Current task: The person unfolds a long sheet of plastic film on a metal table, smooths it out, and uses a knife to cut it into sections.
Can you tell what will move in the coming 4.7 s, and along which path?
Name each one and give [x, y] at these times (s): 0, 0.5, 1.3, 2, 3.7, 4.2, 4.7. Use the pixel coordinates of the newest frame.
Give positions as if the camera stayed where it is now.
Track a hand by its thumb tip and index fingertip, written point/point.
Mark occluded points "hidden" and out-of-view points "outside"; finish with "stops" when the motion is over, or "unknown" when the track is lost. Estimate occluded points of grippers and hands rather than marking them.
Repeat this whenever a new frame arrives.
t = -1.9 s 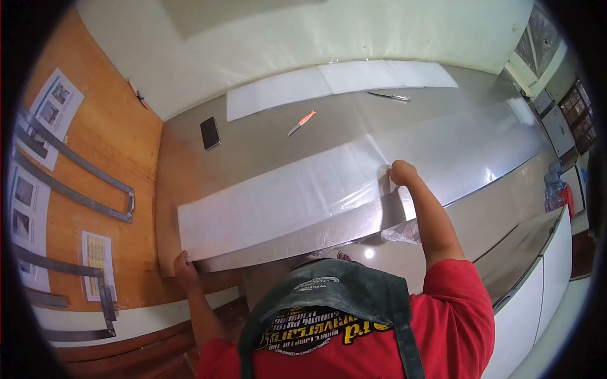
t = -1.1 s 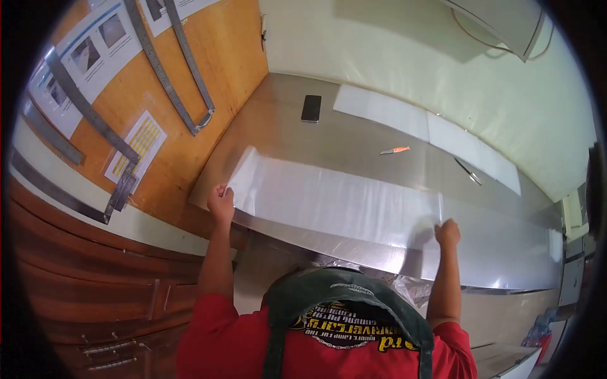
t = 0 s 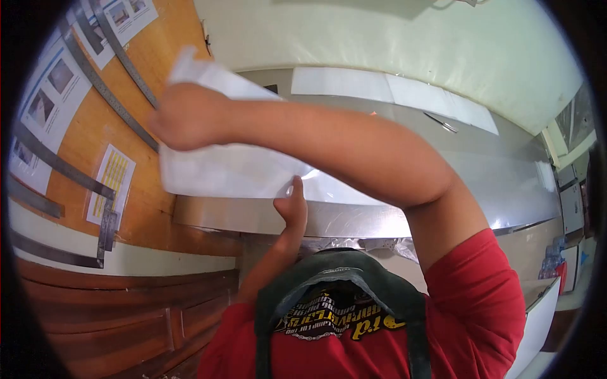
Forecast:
long translucent plastic film: [266, 159] [320, 66] [330, 179] [321, 180] [317, 72] [337, 179] [330, 176]
left hand: [294, 179]/[294, 179] [227, 191]/[222, 185] [205, 209]/[205, 203] [202, 206]/[203, 204] [222, 190]/[218, 186] [211, 204]/[211, 198] [205, 206]/[205, 198]
right hand: [161, 126]/[175, 125] outside [422, 184]/[425, 191] [420, 185]/[430, 188] outside [434, 176]/[433, 184] [424, 181]/[430, 185]

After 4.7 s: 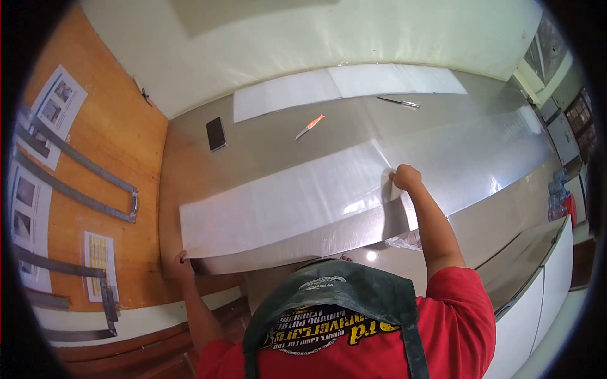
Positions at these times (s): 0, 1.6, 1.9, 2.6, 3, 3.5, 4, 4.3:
long translucent plastic film: [286, 201] [182, 217] [189, 130] [291, 202] [287, 202] [272, 211] [281, 210] [255, 224]
left hand: [185, 258]/[183, 251] [248, 214]/[246, 214] [223, 218]/[218, 215] [188, 260]/[185, 254] [186, 257]/[184, 254] [180, 253]/[177, 251] [243, 238]/[237, 237] [225, 238]/[219, 238]
right hand: [391, 175]/[399, 176] [63, 220]/[82, 217] unknown

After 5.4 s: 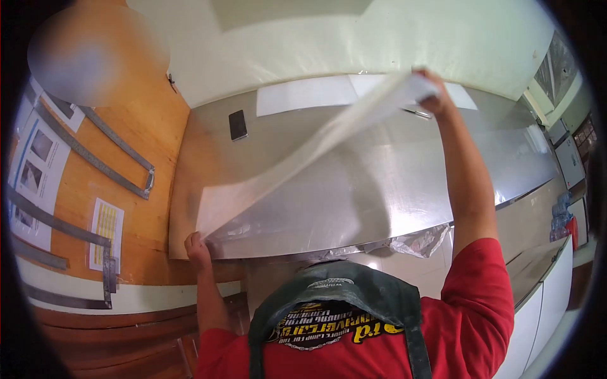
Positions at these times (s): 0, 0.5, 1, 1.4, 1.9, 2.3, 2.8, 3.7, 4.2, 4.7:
long translucent plastic film: [308, 152] [305, 195] [297, 198] [288, 201] [294, 196] [208, 196] [237, 95] [304, 189] [290, 194] [306, 189]
left hand: [199, 239]/[198, 233] [198, 244]/[197, 237] [194, 241]/[193, 235] [200, 225]/[195, 223] [252, 215]/[243, 209] [258, 204]/[259, 206] [207, 226]/[202, 222] [196, 236]/[194, 232] [196, 227]/[193, 223] [268, 211]/[265, 207]
right hand: [411, 98]/[408, 81] [403, 179]/[409, 185] [403, 181]/[414, 183] [353, 173]/[366, 174] [247, 195]/[260, 199] [109, 190]/[124, 186] outside [404, 176]/[410, 179] [387, 167]/[397, 167] [264, 190]/[277, 197]

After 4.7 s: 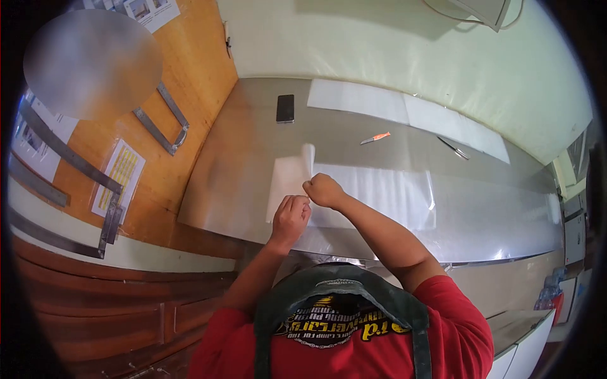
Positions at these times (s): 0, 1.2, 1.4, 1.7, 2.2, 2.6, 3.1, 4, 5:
long translucent plastic film: [349, 194] [359, 118] [355, 177] [339, 196] [338, 195] [331, 197] [340, 196] hidden [340, 199]
left hand: [306, 206]/[306, 200] [219, 205]/[217, 198] [214, 212]/[214, 204] [215, 215]/[217, 207] [210, 212]/[213, 205] [233, 197]/[230, 193] [286, 206]/[280, 198] unknown
right hand: [306, 183]/[315, 193] [510, 70]/[494, 62] [462, 174]/[459, 155] [432, 211]/[433, 216] [432, 211]/[439, 214] [386, 188]/[393, 195] [289, 181]/[298, 188] unknown

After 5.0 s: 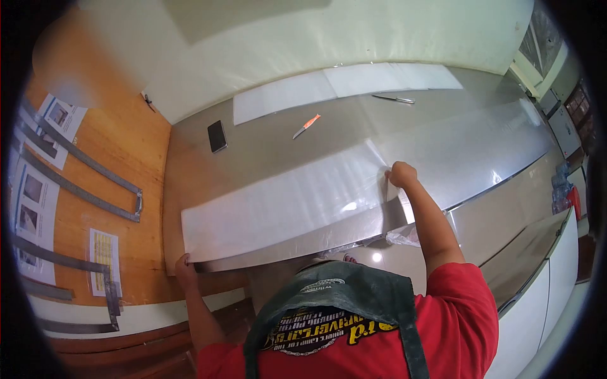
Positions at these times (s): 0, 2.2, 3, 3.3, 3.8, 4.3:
long translucent plastic film: [286, 201] [202, 116] [288, 195] [289, 195] [277, 202] [266, 206]
left hand: [188, 260]/[186, 255] [199, 236]/[194, 233] [196, 255]/[194, 250] [193, 254]/[190, 249] [189, 255]/[188, 247] [190, 239]/[183, 239]
right hand: [388, 173]/[396, 175] outside [391, 159]/[397, 166] [390, 167]/[397, 170] [390, 167]/[401, 167] [321, 163]/[334, 165]

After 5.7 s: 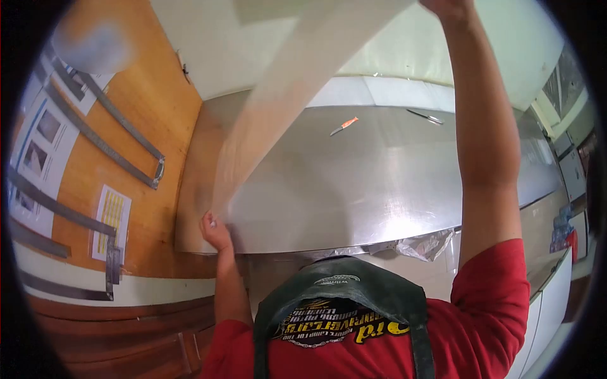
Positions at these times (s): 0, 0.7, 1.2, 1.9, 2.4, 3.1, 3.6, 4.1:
long translucent plastic film: [280, 95] [314, 194] [312, 194] [312, 193] [226, 191] [320, 148] [318, 189] [312, 193]
left hand: [212, 220]/[208, 214] [203, 236]/[201, 230] [196, 232]/[196, 228] [266, 212]/[262, 208] [265, 201]/[264, 203] [208, 230]/[206, 224] [206, 234]/[205, 229] [202, 232]/[203, 227]
right hand: outside [412, 183]/[416, 187] [412, 183]/[421, 186] [260, 194]/[272, 198] [131, 176]/[149, 176] [427, 63]/[424, 67] [416, 180]/[421, 185] [415, 183]/[424, 187]

